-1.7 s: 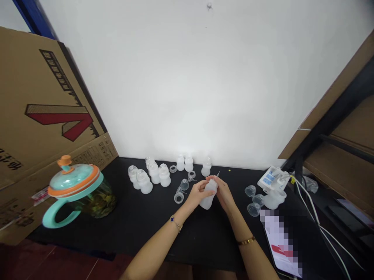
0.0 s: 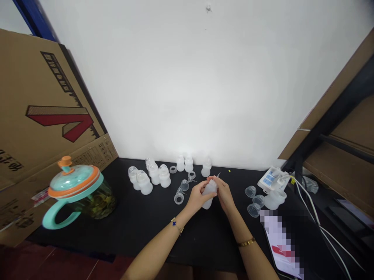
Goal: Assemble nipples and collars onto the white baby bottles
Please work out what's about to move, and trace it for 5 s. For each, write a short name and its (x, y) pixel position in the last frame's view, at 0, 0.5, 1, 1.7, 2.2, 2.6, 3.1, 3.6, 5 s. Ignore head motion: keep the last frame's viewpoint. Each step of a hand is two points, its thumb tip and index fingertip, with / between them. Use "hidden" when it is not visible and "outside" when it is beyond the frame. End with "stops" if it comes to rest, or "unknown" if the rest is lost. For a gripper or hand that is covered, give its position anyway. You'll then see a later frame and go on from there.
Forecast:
left hand: (217, 194)/(213, 181) (214, 190)/(216, 185) stops

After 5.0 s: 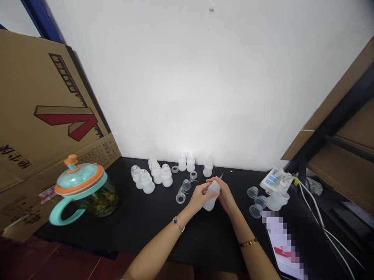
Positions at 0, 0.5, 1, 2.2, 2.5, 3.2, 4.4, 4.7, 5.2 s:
white baby bottle with nipple and collar: (211, 196) (211, 195) (211, 195) (211, 195) (211, 195) (209, 191) stops
clear dome bottle cap: (252, 192) (252, 192) (252, 192) (252, 192) (252, 192) (252, 192) (243, 184) (236, 184) (229, 184)
left hand: (218, 193)/(218, 185) (217, 193)/(218, 181) (218, 193)/(219, 182) (216, 191)/(218, 183) (217, 191)/(218, 183) (213, 187)/(211, 178) (210, 183)/(210, 177) stops
right hand: (216, 176)/(210, 180) (213, 180)/(210, 181) (213, 180)/(210, 181) (215, 179)/(208, 179) (215, 178)/(209, 179) (221, 177)/(213, 174) (244, 188)/(242, 178) (235, 184)/(235, 177) (229, 186)/(226, 178)

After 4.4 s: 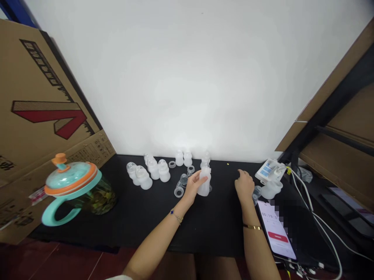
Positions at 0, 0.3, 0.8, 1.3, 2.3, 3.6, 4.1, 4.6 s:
clear dome bottle cap: (240, 176) (233, 176) (226, 177) (225, 176) (219, 169) (222, 168) stops
left hand: (207, 177)/(207, 170) (207, 176)/(207, 170) (207, 176)/(208, 171) (207, 176)/(208, 172) (209, 177)/(210, 174) (213, 182)/(213, 177) stops
right hand: (241, 180)/(238, 170) (232, 176)/(232, 169) (226, 178)/(223, 170) (223, 178)/(225, 174) (221, 167)/(219, 163) (226, 165)/(223, 164) stops

